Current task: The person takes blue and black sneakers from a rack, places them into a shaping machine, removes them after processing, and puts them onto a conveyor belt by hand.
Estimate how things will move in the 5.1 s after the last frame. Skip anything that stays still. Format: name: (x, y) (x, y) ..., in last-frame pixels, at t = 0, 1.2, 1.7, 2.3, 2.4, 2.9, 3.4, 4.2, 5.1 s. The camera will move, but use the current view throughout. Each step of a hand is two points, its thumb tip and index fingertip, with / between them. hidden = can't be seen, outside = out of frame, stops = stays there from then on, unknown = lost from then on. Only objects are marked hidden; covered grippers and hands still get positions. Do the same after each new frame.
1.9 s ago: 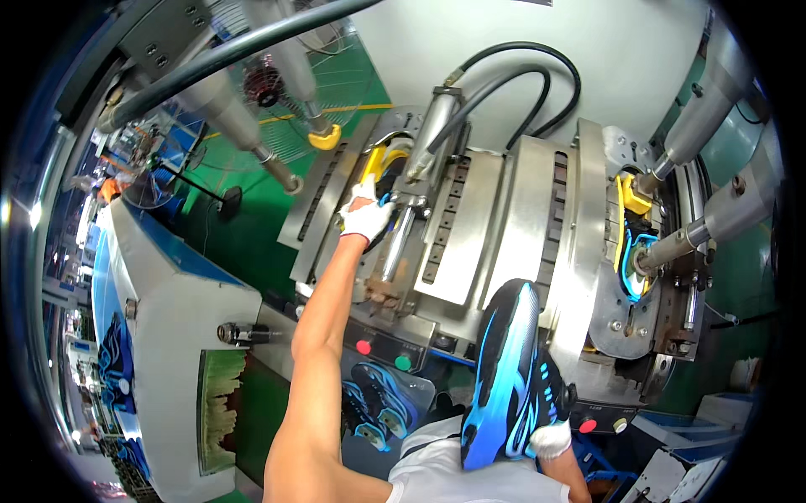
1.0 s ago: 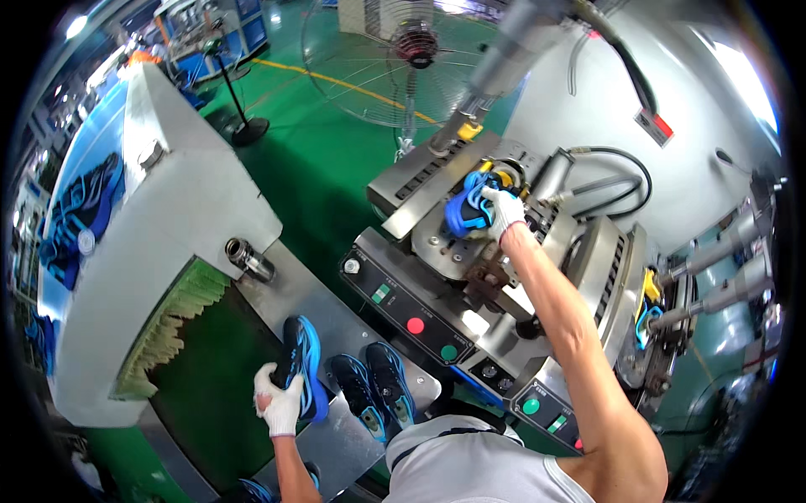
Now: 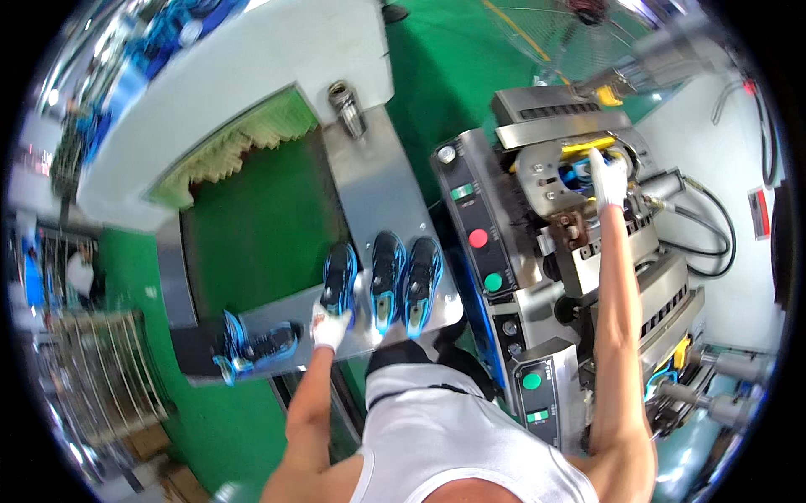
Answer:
blue and black sneaker: (339, 282) (325, 276) outside outside outside hidden hidden hidden hidden
blue and black sneaker: (587, 172) (617, 163) stops
blue and black sneaker: (385, 279) (380, 294) outside outside outside hidden hidden hidden hidden
left hand: (350, 311)/(322, 298) (310, 291)/(305, 277) (419, 485)/(437, 458) outside outside (403, 311)/(404, 304) (246, 223)/(241, 208) (258, 151)/(251, 146) (268, 211)/(248, 186)
right hand: (592, 156)/(609, 158) (373, 321)/(394, 326) outside outside outside (460, 446)/(478, 441) (411, 370)/(431, 362) (433, 412)/(451, 410) (426, 387)/(441, 375)

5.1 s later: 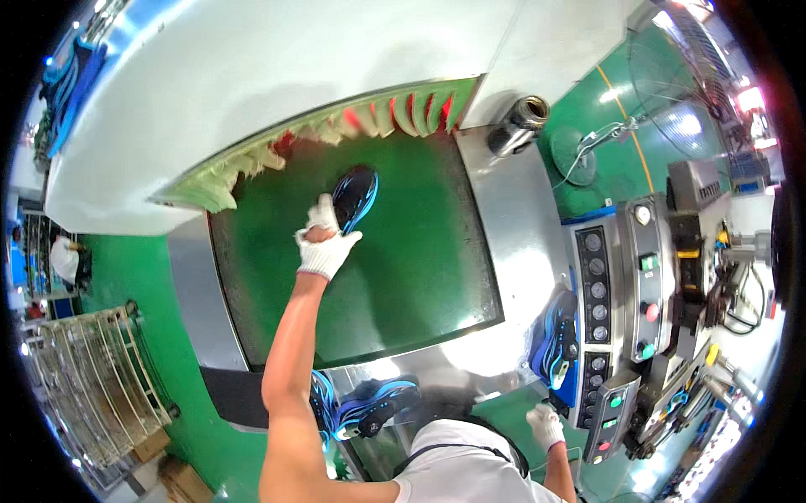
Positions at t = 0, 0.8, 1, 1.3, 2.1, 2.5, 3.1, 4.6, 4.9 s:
blue and black sneaker: (555, 340) (555, 340) (555, 340) (555, 340) (555, 340) (555, 340) (555, 340) (548, 320) (542, 309)
blue and black sneaker: (691, 405) (691, 405) (691, 405) (691, 405) (685, 405) (569, 389) (515, 330) (494, 325) (494, 325)
blue and black sneaker: (349, 205) (613, 415) (660, 443) (655, 478) (644, 466) (673, 391) (673, 392) hidden hidden
left hand: (356, 235)/(323, 196) (566, 390)/(587, 367) (645, 396)/(666, 375) (668, 405)/(673, 387) (670, 388)/(673, 376) (544, 407)/(528, 379) (513, 350)/(489, 329) (320, 116)/(308, 112) (380, 199)/(362, 180)
right hand: (530, 419)/(539, 405) (596, 415)/(584, 395) (624, 457)/(631, 423) (620, 487)/(634, 468) (614, 469)/(612, 464) (673, 386)/(669, 388) (677, 389)/(684, 389) (539, 353)/(558, 340) (535, 340)/(555, 325)

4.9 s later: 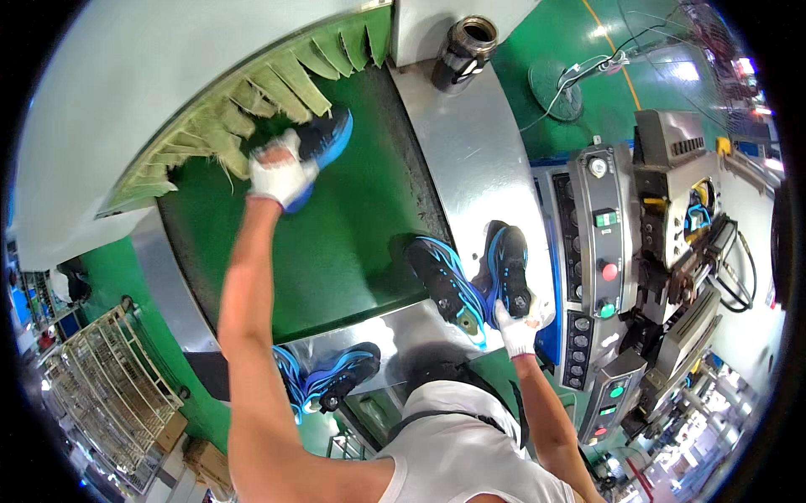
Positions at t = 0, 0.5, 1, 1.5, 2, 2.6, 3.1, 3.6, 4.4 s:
blue and black sneaker: (696, 218) (696, 218) (696, 218) (681, 196) (646, 229) (385, 328) (380, 314) (400, 294) (360, 305)
blue and black sneaker: (312, 151) (439, 336) (652, 356) (631, 376) (698, 265) (663, 178) (655, 175) (703, 227) (703, 227)
left hand: (312, 162)/(292, 144) (414, 362)/(400, 322) (684, 288)/(696, 265) (688, 203)/(693, 173) (643, 246)/(651, 207) (387, 340)/(360, 335) (399, 335)/(356, 337) (424, 331)/(389, 324) (364, 336)/(344, 336)
right hand: (500, 303)/(523, 287) (534, 342)/(537, 316) (641, 396)/(648, 356) (621, 410)/(628, 381) (699, 288)/(698, 277) (659, 174)/(660, 179) (667, 169)/(663, 170) (614, 290)/(648, 273) (445, 305)/(454, 288)

